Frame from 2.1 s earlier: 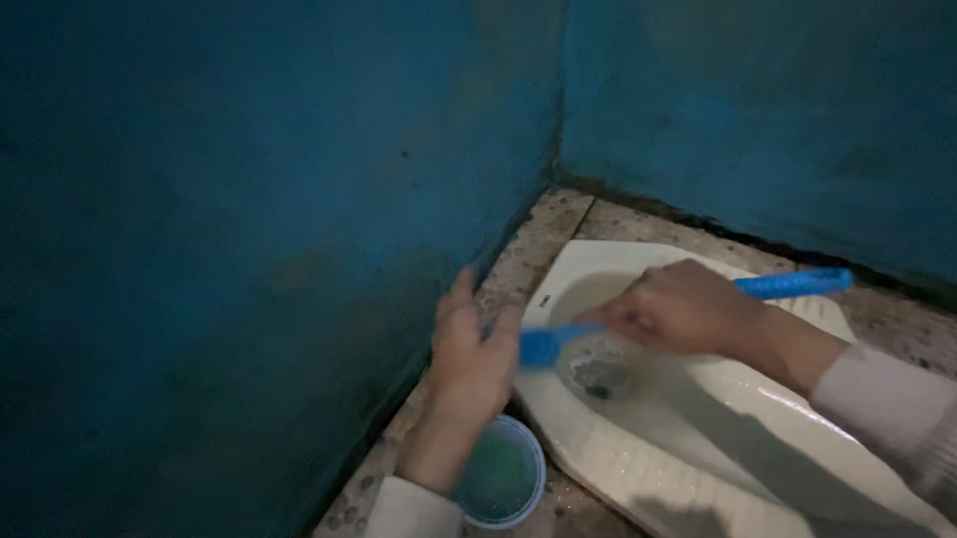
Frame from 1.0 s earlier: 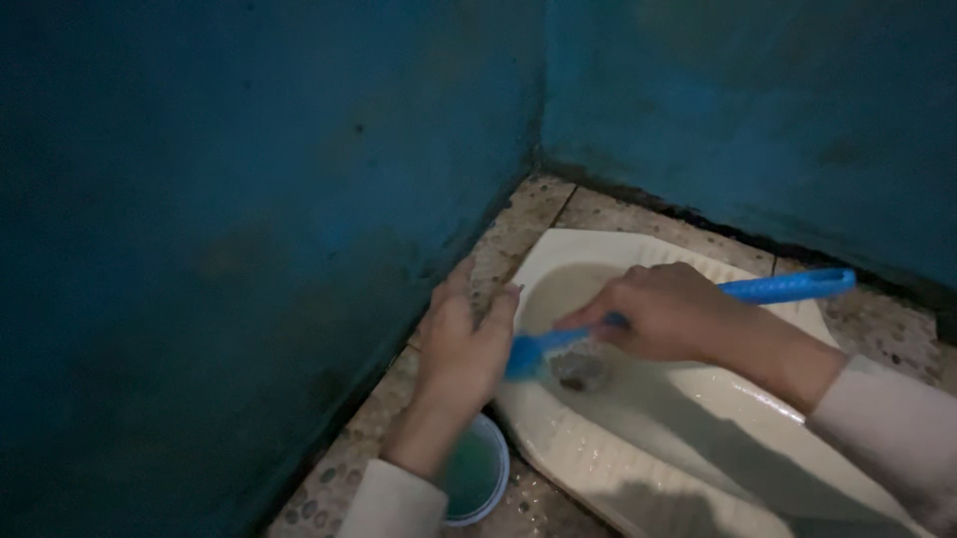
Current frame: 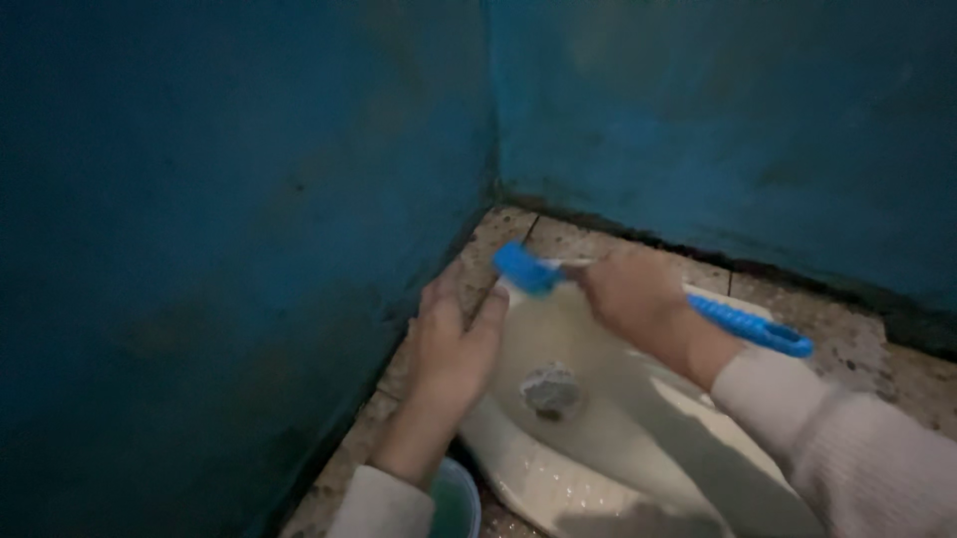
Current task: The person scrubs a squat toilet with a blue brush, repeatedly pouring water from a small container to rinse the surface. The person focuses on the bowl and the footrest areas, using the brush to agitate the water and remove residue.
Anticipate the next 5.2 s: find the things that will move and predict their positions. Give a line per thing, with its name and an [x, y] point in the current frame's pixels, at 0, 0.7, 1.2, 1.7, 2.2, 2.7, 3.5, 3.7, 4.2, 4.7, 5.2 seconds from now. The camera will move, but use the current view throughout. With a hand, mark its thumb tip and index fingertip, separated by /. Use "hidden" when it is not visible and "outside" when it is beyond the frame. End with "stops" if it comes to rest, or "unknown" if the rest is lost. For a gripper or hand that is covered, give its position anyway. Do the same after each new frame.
blue long-handled scrub brush: [646, 296] [638, 329] [638, 319] [701, 369] [623, 334] [565, 327] [588, 350] [595, 302] [595, 293] [600, 285] [619, 285]
left hand: [499, 292]/[455, 259] [491, 282]/[448, 251] [490, 285]/[449, 255] [503, 289]/[465, 251] [523, 303]/[485, 264] [507, 294]/[480, 259] [493, 297]/[467, 258] [495, 301]/[473, 260] [491, 312]/[466, 272] stops
right hand: [592, 287]/[584, 283] [583, 336]/[551, 324] [588, 323]/[551, 304] [622, 366]/[622, 364] [580, 363]/[584, 356] [538, 346]/[539, 341] [572, 384]/[561, 359] [584, 333]/[574, 322] [559, 319]/[545, 303] [570, 312]/[559, 303] [591, 319]/[584, 306]

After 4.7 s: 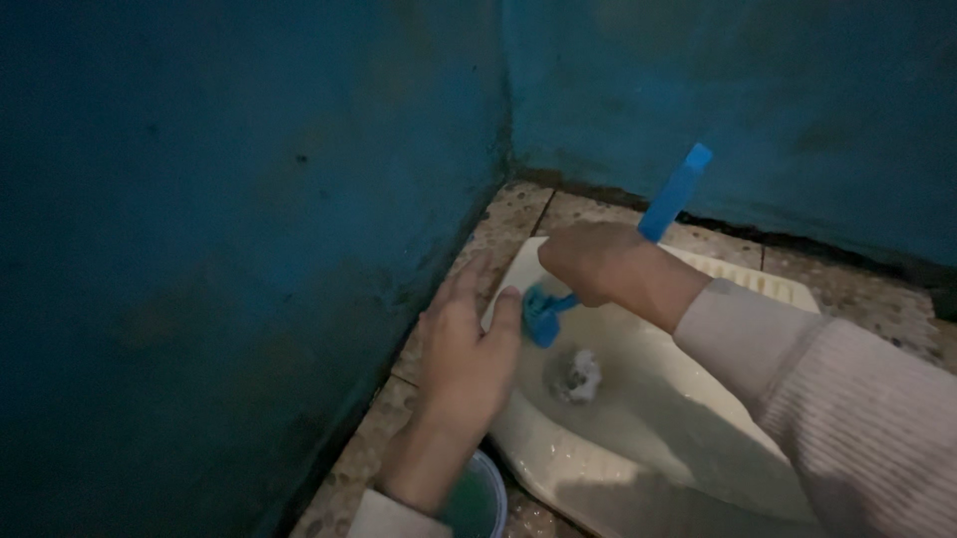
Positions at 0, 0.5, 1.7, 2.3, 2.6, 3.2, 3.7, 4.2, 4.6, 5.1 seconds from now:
blue long-handled scrub brush: [621, 262] [641, 261] [671, 281] [645, 305] [654, 283] [622, 319] [627, 327] [644, 374] [666, 370] [748, 360]
left hand: [508, 291]/[479, 255] [509, 296]/[480, 254] [517, 284]/[485, 242] [537, 294]/[508, 252] [537, 297]/[508, 252] [544, 295]/[512, 253] [551, 295]/[522, 253] [581, 279]/[558, 235] [619, 276]/[587, 227] [637, 274]/[604, 232]
right hand: [588, 290]/[576, 280] [610, 297]/[603, 284] [622, 296]/[624, 287] [607, 332]/[607, 322] [612, 325]/[609, 314] [611, 373]/[595, 353] [598, 370]/[587, 359] [602, 384]/[606, 379] [621, 385]/[623, 377] [697, 390]/[703, 391]

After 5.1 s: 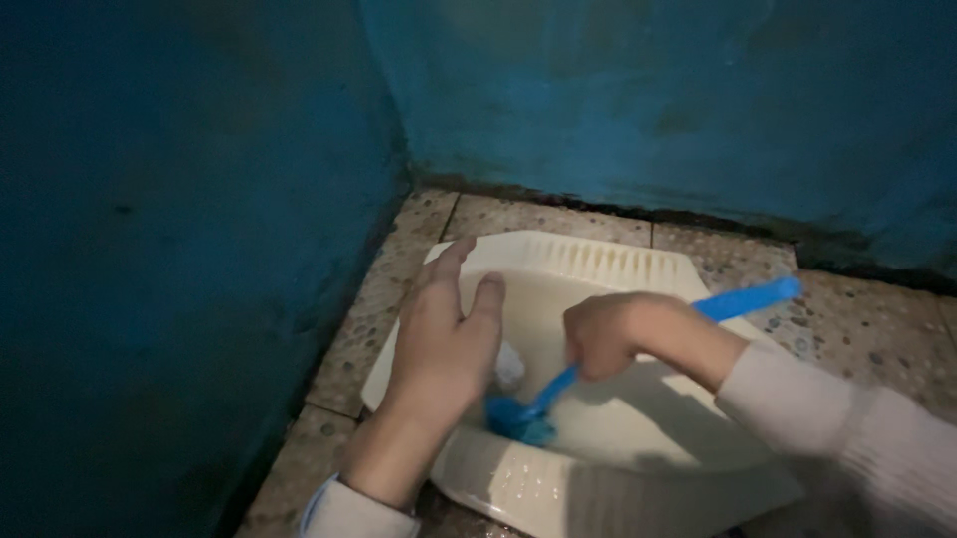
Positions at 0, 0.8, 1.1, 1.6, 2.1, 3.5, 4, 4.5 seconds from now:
blue long-handled scrub brush: [636, 336] [578, 401] [630, 371] [588, 437] [568, 437] [869, 354] [738, 388] [884, 342]
left hand: [490, 276]/[465, 238] [493, 268]/[467, 226] [490, 261]/[462, 222] [485, 258]/[458, 219] [485, 255]/[458, 209] [587, 271]/[554, 220] [599, 270]/[564, 220] [591, 269]/[559, 217]
right hand: [594, 372]/[602, 372] [539, 400]/[525, 390] [607, 392]/[586, 390] [540, 421]/[531, 423] [538, 413]/[524, 422] [810, 363]/[774, 360] [716, 402]/[689, 413] [845, 379]/[808, 376]

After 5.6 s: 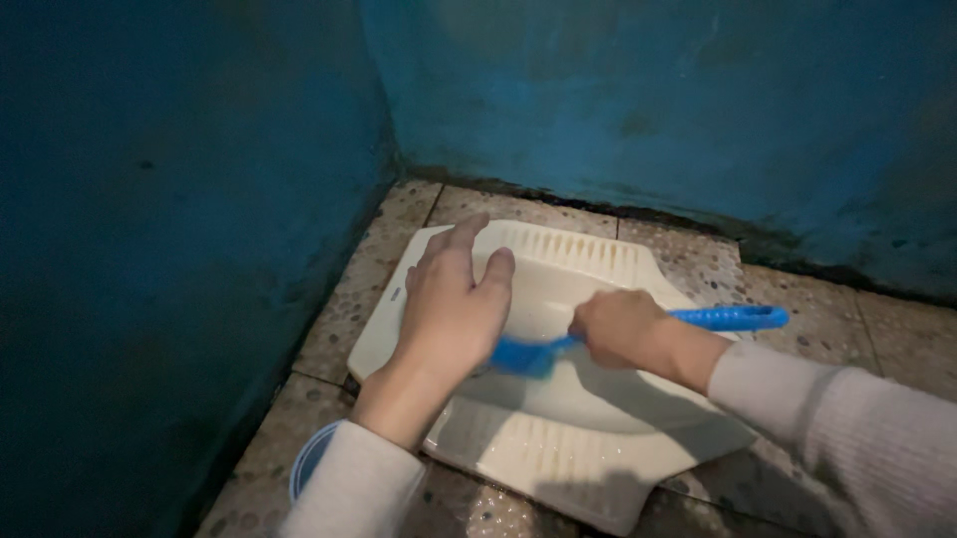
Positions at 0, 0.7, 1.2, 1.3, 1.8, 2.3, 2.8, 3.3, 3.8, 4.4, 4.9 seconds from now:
blue long-handled scrub brush: [631, 329] [622, 272] [509, 242] [506, 261] [490, 265] [469, 272] [462, 264] [535, 217] [625, 234] [696, 245] [848, 317]
left hand: [502, 254]/[480, 216] [502, 224]/[480, 182] [455, 225]/[433, 188] [447, 232]/[427, 195] [439, 228]/[418, 197] [426, 233]/[405, 201] [421, 228]/[402, 193] [453, 229]/[433, 188] [524, 216]/[502, 177] [604, 207]/[578, 166] [608, 217]/[583, 173]
right hand: [597, 343]/[586, 342] [587, 296]/[584, 297] [491, 276]/[493, 275] [488, 289]/[489, 291] [468, 288]/[464, 287] [459, 302]/[451, 297] [456, 296]/[440, 283] [508, 252]/[511, 259] [583, 250]/[586, 248] [647, 258]/[649, 263] [785, 323]/[793, 312]

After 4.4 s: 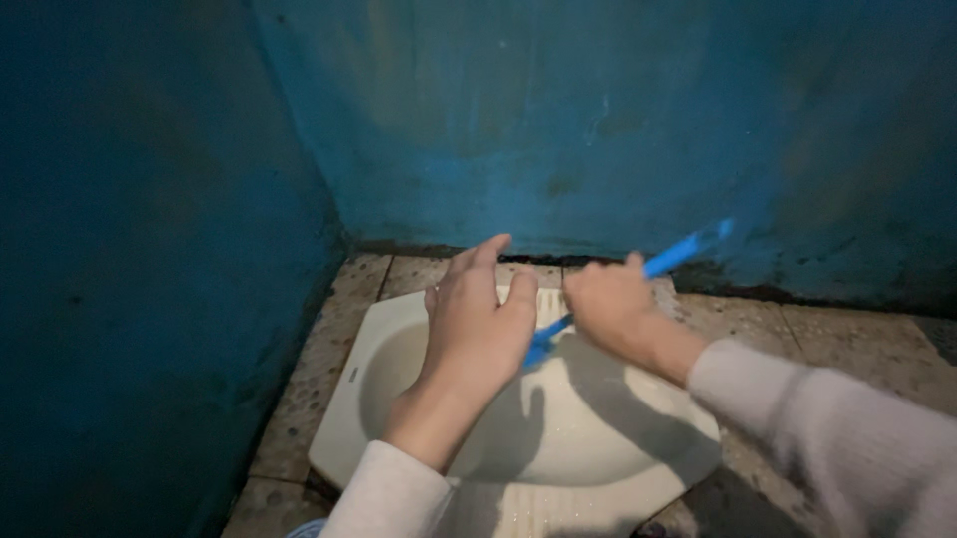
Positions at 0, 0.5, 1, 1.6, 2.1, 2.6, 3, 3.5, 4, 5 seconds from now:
blue long-handled scrub brush: [624, 287] [763, 336] [577, 338] [518, 378] [556, 338] [697, 277] [745, 308] [740, 308] [742, 307] [662, 328]
small round pale blue plastic container: [311, 531] [311, 531] [311, 531] outside [366, 486] [532, 325] [574, 301] [571, 282] [540, 287] [500, 268]
left hand: [523, 272]/[499, 236] [528, 280]/[504, 241] [439, 339]/[418, 302] outside/[333, 489] [424, 509]/[356, 411] [546, 367]/[487, 278] [561, 355]/[526, 261] [547, 334]/[530, 240] [534, 312]/[532, 255] [508, 305]/[422, 228]
right hand: [584, 305]/[587, 308] [713, 349]/[718, 337] [535, 345]/[541, 339] [507, 400]/[515, 386] [557, 355]/[556, 337] [689, 290]/[695, 276] [706, 309]/[706, 294] [710, 310]/[704, 298] [712, 308]/[701, 295] [645, 326]/[642, 329]

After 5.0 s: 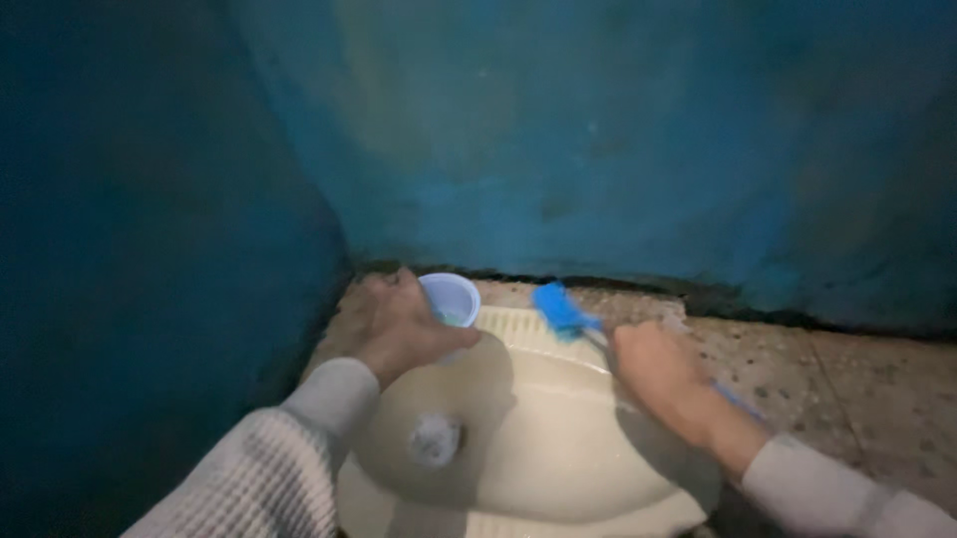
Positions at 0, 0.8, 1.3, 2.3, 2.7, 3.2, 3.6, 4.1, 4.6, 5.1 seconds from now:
blue long-handled scrub brush: [646, 359] [589, 385] [583, 367] [579, 379] [576, 432] [563, 394] [499, 392] [476, 378] [492, 356] [496, 360]
small round pale blue plastic container: [444, 305] [346, 298] [366, 304] [369, 330] [384, 343] [381, 346] [350, 353] [302, 351] stops
left hand: [479, 336]/[400, 264] [414, 334]/[350, 259] [433, 342]/[385, 259] [428, 373]/[379, 287] [438, 386]/[394, 297] [431, 393]/[395, 306] [407, 396]/[367, 309] [375, 392]/[325, 307] [380, 387]/[319, 310] [375, 394]/[321, 309]
right hand: [627, 357]/[626, 359] [572, 364]/[574, 367] [573, 363]/[569, 355] [567, 395]/[524, 384] [564, 430]/[528, 420] [535, 410]/[512, 406] [482, 409]/[483, 406] [456, 413]/[460, 400] [474, 382]/[484, 381] [482, 387]/[492, 382]

